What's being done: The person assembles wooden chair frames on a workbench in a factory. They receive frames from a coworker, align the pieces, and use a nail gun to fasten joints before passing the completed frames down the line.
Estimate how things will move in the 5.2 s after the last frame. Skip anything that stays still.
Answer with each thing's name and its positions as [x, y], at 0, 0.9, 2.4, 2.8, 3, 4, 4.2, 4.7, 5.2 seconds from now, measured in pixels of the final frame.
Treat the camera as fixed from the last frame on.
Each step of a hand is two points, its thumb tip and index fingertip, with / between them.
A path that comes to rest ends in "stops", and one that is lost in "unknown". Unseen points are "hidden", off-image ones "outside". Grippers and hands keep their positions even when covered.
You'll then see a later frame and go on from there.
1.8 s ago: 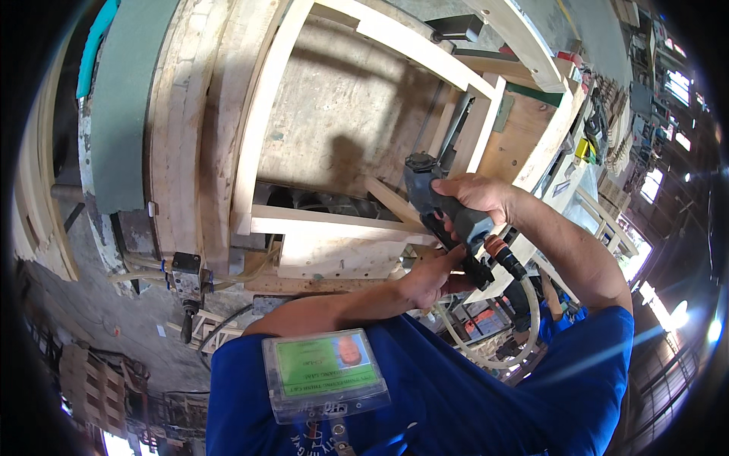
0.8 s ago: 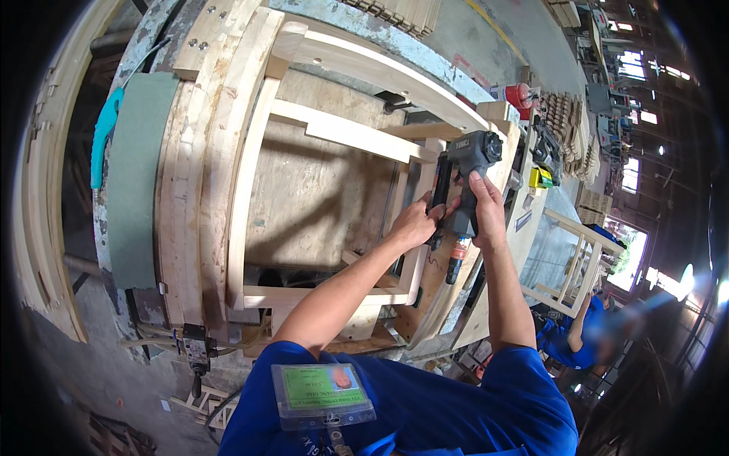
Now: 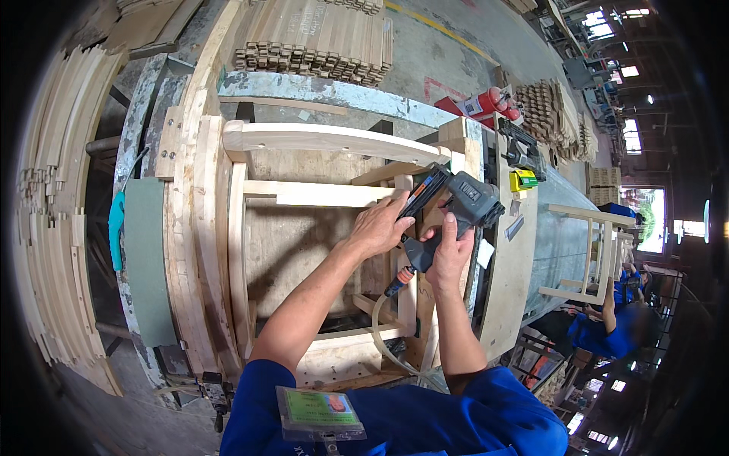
gray pneumatic nail gun: [450, 211] [277, 191] [293, 196] [309, 302] [300, 313] [314, 316] [377, 324] [492, 320] [505, 323]
left hand: [408, 221]/[402, 192] [231, 221]/[251, 197] [282, 226]/[280, 214] [281, 321]/[295, 313] [273, 335]/[290, 330] [253, 381]/[246, 373] [218, 392]/[194, 385] [270, 333]/[254, 313] [252, 298]/[241, 266]
right hand: [450, 215]/[452, 205] [305, 225]/[280, 190] [281, 197]/[284, 193] [317, 265]/[305, 277] [307, 277]/[300, 294] [324, 288]/[305, 298] [389, 315]/[370, 314] [483, 336]/[504, 319] [458, 307]/[474, 292]

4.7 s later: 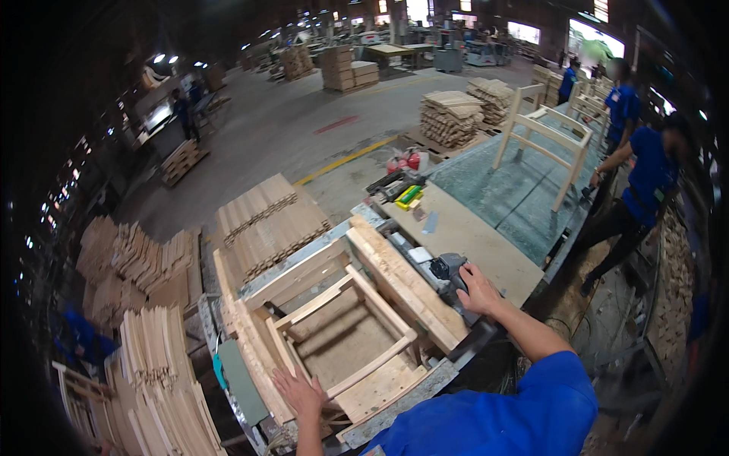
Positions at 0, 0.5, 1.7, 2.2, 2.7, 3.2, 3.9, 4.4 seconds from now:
gray pneumatic nail gun: [456, 280] [498, 271] stops
wooden chair frame: [336, 325] [331, 329] [291, 233] [487, 134] [537, 150] [523, 155] [501, 145] hidden
left hand: [314, 380]/[296, 368] [306, 374]/[290, 359] [212, 374]/[207, 358] [441, 234]/[421, 222] [517, 180]/[514, 182] [513, 150]/[513, 160] [448, 273]/[442, 277] outside
right hand: [459, 294]/[461, 271] [430, 297]/[432, 280] [452, 270]/[467, 194] [555, 228]/[564, 212] [574, 192]/[581, 189] [553, 169]/[555, 174] [501, 212]/[502, 209] [444, 291]/[445, 289]

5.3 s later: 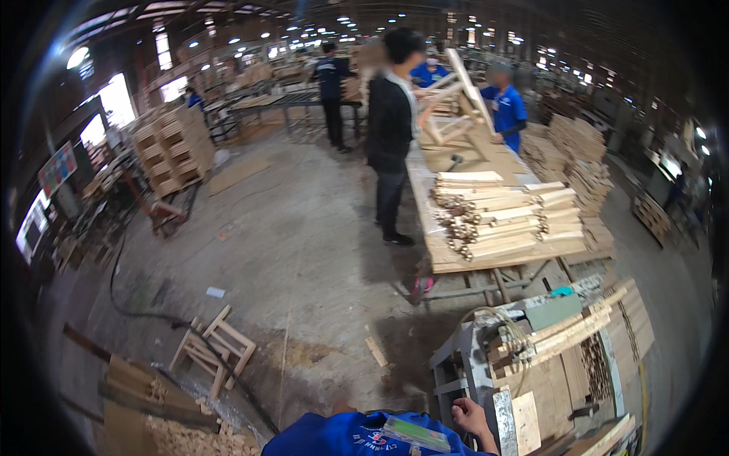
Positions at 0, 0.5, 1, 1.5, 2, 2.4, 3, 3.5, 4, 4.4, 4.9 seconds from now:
wooden chair frame: [453, 100] [453, 100] [453, 100] [453, 100] [345, 169] [355, 181] [387, 190] [659, 213] [668, 390] [639, 391] [615, 388]
left hand: [361, 409]/[359, 414] [391, 380]/[387, 387] [394, 398]/[388, 403] [328, 267]/[322, 270] [264, 185]/[262, 197] [280, 200]/[271, 207] [273, 268]/[268, 271] [550, 316]/[459, 201] [639, 343]/[649, 320] [607, 358]/[609, 345] [589, 352]/[586, 348]
right hand: [454, 408]/[456, 403] [461, 423]/[465, 418] [459, 421]/[460, 418] [470, 385]/[465, 384] [395, 328]/[384, 326] [370, 235]/[356, 253] [425, 298]/[427, 291] [656, 320]/[652, 316] unknown

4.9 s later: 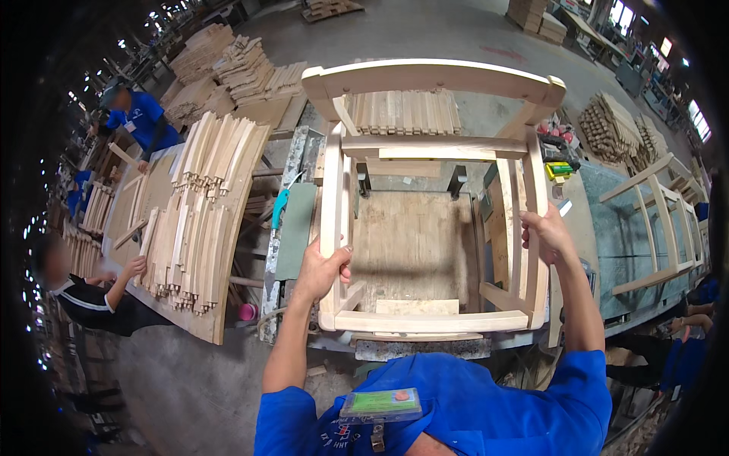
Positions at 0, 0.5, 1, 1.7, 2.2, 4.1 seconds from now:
wooden chair frame: [433, 217] [422, 220] [419, 234] [415, 239] stops
left hand: [349, 250]/[344, 242] [364, 209]/[352, 206] [401, 291]/[389, 306] [393, 289]/[388, 291] [303, 315]/[281, 301] [409, 279]/[404, 284]
right hand: [521, 215]/[526, 206] [478, 206]/[490, 187] [421, 280]/[423, 283] [410, 193]/[422, 210] [411, 192]/[421, 209] unknown

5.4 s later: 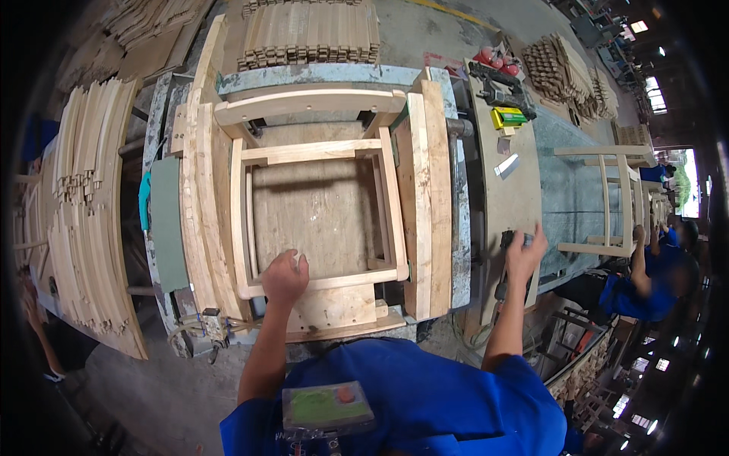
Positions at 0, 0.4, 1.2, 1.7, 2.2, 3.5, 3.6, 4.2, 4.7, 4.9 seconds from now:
gray pneumatic nail gun: [509, 256] [519, 260] [391, 248] [404, 248] [404, 153] [393, 147] [388, 147] [250, 143] [279, 160] [279, 160]
left hand: [302, 258]/[297, 253] [363, 260]/[362, 252] [415, 257]/[430, 258] [419, 260]/[437, 267] [398, 170]/[400, 168] [373, 152]/[362, 125] [368, 150]/[353, 127] [218, 164]/[228, 145] [277, 180]/[269, 172] [274, 184]/[268, 173]
right hand: [514, 230]/[534, 220] [517, 252]/[530, 255] [371, 231]/[385, 247] [388, 223]/[396, 242] [398, 144]/[399, 148] [383, 159]/[392, 148] [377, 162]/[387, 149] [277, 162]/[252, 138] [267, 161]/[269, 154] [262, 160]/[265, 155]

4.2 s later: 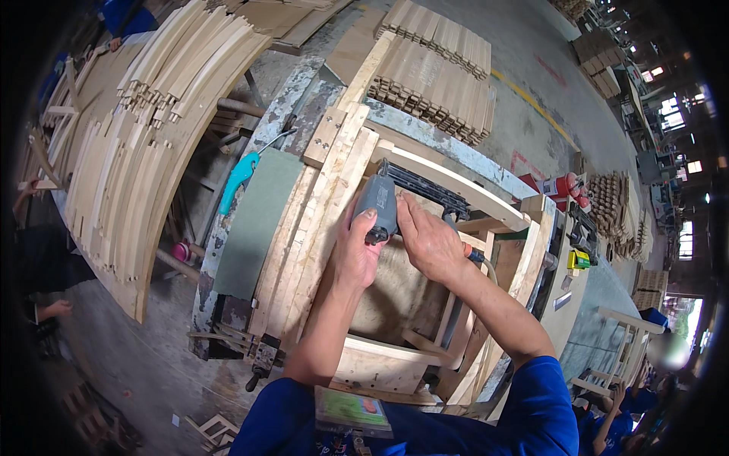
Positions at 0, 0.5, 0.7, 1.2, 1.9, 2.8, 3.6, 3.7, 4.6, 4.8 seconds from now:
gray pneumatic nail gun: [401, 203] [402, 224] [398, 221] [409, 281] [369, 322] [516, 380] [536, 386] stops
wooden chair frame: [412, 274] [412, 274] [412, 274] [412, 274] [412, 274] [412, 274] [418, 267] [426, 260] [532, 247] [634, 296]
left hand: [368, 210]/[375, 190] [387, 239]/[377, 224] [376, 237]/[372, 222] [382, 292]/[394, 296] [345, 326]/[357, 313] [283, 332]/[266, 315] [336, 277]/[343, 247] [344, 278]/[351, 248] [484, 319]/[493, 294] [558, 383]/[572, 354]
right hand: [413, 234]/[404, 198] [401, 225]/[401, 216] [394, 220]/[394, 213] [433, 248]/[407, 261] [382, 292]/[367, 301] [506, 382]/[517, 366] [466, 338]/[487, 321] [469, 322]/[496, 310] [502, 372]/[518, 352] [540, 429]/[576, 404]

